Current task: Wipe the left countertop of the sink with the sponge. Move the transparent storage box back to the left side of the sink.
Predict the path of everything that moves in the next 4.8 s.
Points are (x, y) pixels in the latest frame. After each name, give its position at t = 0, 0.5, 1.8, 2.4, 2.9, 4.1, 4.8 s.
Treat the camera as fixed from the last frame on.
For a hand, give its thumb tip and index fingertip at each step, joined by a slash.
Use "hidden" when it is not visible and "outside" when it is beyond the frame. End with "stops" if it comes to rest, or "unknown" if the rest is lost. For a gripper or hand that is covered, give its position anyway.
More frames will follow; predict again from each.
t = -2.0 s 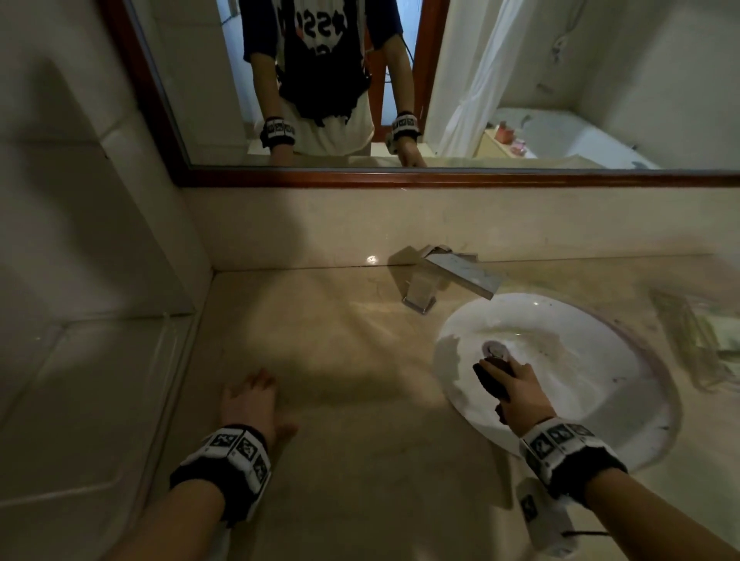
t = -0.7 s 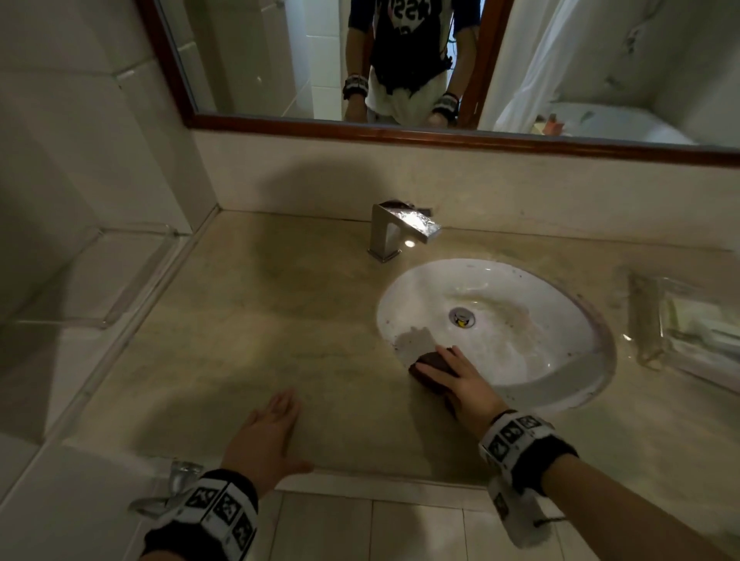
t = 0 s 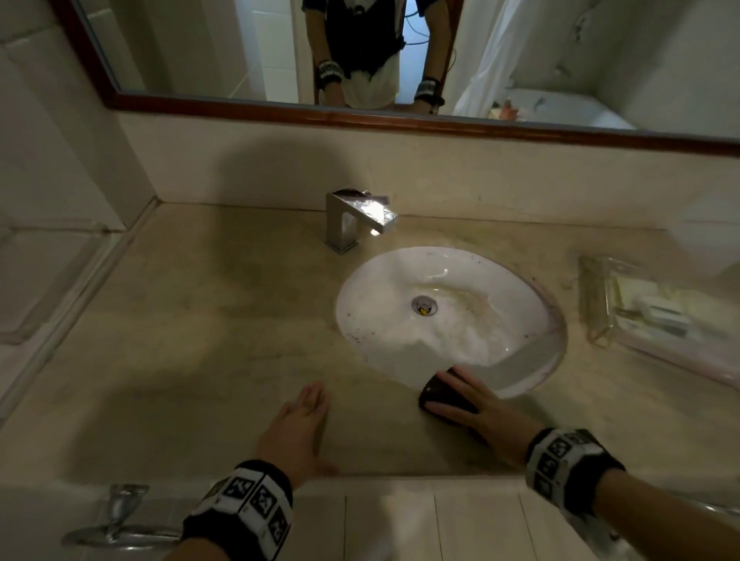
dark brown sponge: (447, 398) (442, 442) hidden hidden hidden hidden hidden
transparent storage box of toiletries: (668, 320) (668, 320) (649, 333) (642, 337) (602, 311) (224, 332) (218, 354)
left hand: (344, 458)/(329, 378) (336, 402)/(341, 385) (665, 300)/(629, 261) (644, 307)/(613, 267) (606, 280)/(571, 240) (163, 328)/(135, 300) (152, 362)/(120, 327)
right hand: (461, 429)/(421, 399) (480, 479)/(419, 431) outside (728, 334)/outside (687, 306)/(702, 277) (266, 301)/(275, 259) (264, 325)/(264, 279)

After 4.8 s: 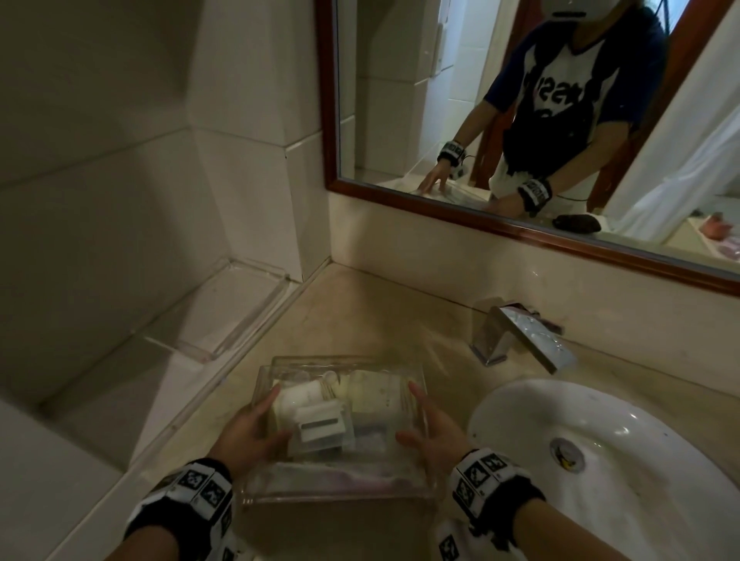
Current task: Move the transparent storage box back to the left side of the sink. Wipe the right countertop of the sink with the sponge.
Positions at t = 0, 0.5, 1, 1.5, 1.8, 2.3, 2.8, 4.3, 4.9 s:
transparent storage box of toiletries: (339, 430) (339, 411) (327, 404) stops
left hand: (292, 430)/(278, 382) (355, 446)/(365, 398) outside outside outside outside outside outside outside
right hand: (397, 433)/(408, 378) (493, 496)/(479, 452) outside outside outside outside outside outside outside

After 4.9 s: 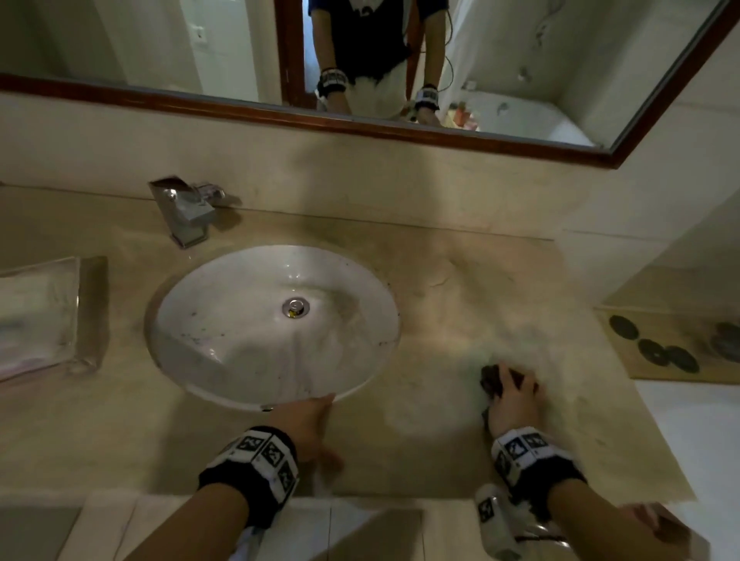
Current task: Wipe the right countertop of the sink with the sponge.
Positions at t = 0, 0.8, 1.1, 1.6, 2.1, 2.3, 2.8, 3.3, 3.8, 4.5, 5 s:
dark brown sponge: (499, 383) (483, 327) (453, 331) (403, 288) (315, 209) (310, 218) (307, 238) (293, 234) (358, 228) (395, 234) (411, 237)
left hand: (351, 460)/(339, 388) (335, 429)/(336, 407) (331, 427)/(332, 406) (317, 308)/(321, 292) (254, 256)/(248, 219) (257, 255)/(259, 222) (262, 259)/(260, 221) (252, 257)/(261, 221) (292, 255)/(297, 224) (325, 258)/(332, 229) (349, 256)/(366, 231)
right hand: (502, 399)/(503, 359) (491, 342)/(483, 311) (450, 343)/(449, 313) (407, 291)/(393, 269) (311, 213)/(297, 196) (324, 232)/(304, 215) (323, 233)/(300, 226) (310, 231)/(291, 223) (367, 231)/(355, 215) (402, 241)/(394, 221) (419, 235)/(407, 224)

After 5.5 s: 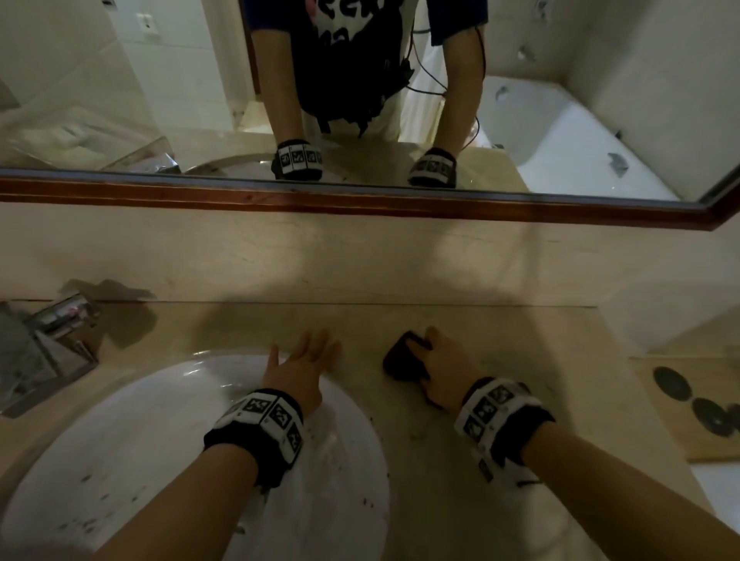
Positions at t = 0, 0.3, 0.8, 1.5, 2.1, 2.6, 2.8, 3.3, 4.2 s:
dark brown sponge: (407, 359) (352, 459) (482, 318) (395, 435) (521, 405) (455, 471) (410, 492) outside outside
left hand: (304, 383)/(339, 337) (300, 381)/(338, 338) (299, 381)/(337, 335) (310, 406)/(343, 361) (292, 496)/(331, 430) outside/(398, 558) outside/(393, 560) outside/(364, 558) outside/(402, 526)
right hand: (419, 366)/(406, 329) (362, 453)/(347, 429) (481, 333)/(478, 318) (411, 448)/(401, 398) (536, 420)/(520, 382) (459, 500)/(456, 433) (415, 513)/(410, 455) outside/(397, 555) outside/(587, 542)

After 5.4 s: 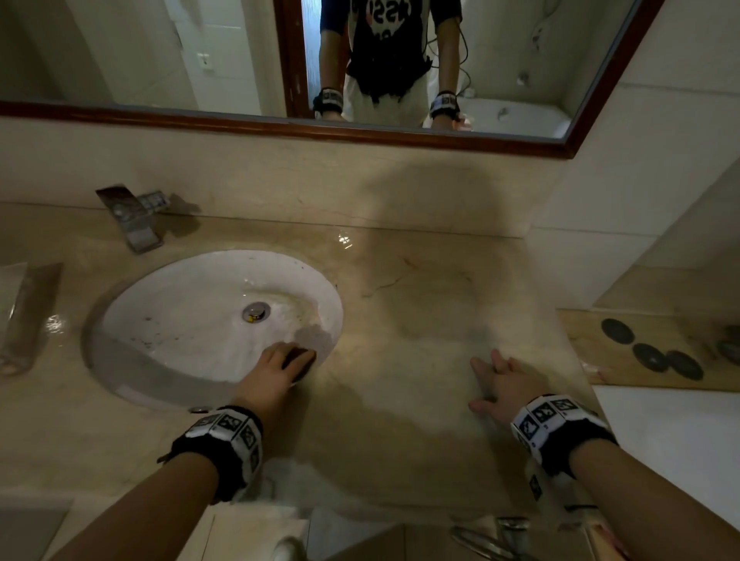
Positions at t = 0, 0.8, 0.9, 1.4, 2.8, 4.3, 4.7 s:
dark brown sponge: (296, 364) (355, 426) (327, 409) (247, 373) (402, 423) (368, 418) (280, 389)
left hand: (292, 379)/(308, 344) (358, 447)/(371, 430) (326, 448)/(340, 417) (253, 389)/(277, 360) (386, 485)/(374, 380) (250, 466)/(248, 378) (234, 459)/(238, 396)
right hand: (469, 401)/(472, 356) (477, 417)/(475, 372) (476, 416)/(474, 372) (477, 417)/(476, 371) (403, 446)/(397, 401) (344, 450)/(356, 414) (269, 408)/(269, 392)

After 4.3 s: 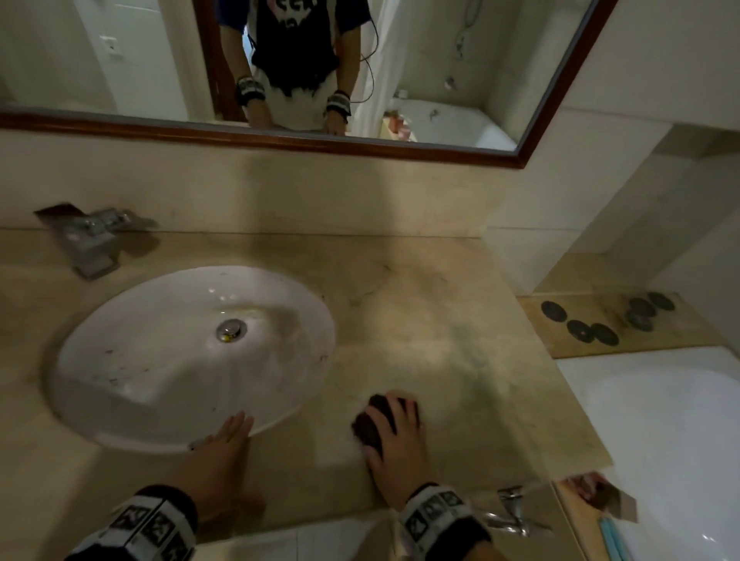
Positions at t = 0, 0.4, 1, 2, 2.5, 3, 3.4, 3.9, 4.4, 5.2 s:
dark brown sponge: (380, 423) (288, 408) (372, 401) (478, 238) (471, 244) (404, 287) (405, 254) (382, 270) (450, 275) (500, 290)
left hand: (278, 492)/(253, 403) (259, 488)/(245, 423) (253, 492)/(233, 456) (337, 273)/(331, 255) (341, 275)/(332, 253) (335, 287)/(331, 252) (329, 294)/(329, 257) (330, 293)/(330, 256) (331, 292)/(330, 256) (354, 310)/(350, 275)
right hand: (364, 457)/(367, 421) (281, 430)/(276, 414) (362, 419)/(364, 383) (480, 250)/(483, 232) (469, 251)/(466, 234) (410, 286)/(397, 275) (413, 265)/(399, 246) (382, 273)/(375, 263) (461, 288)/(444, 262) (508, 302)/(493, 278)

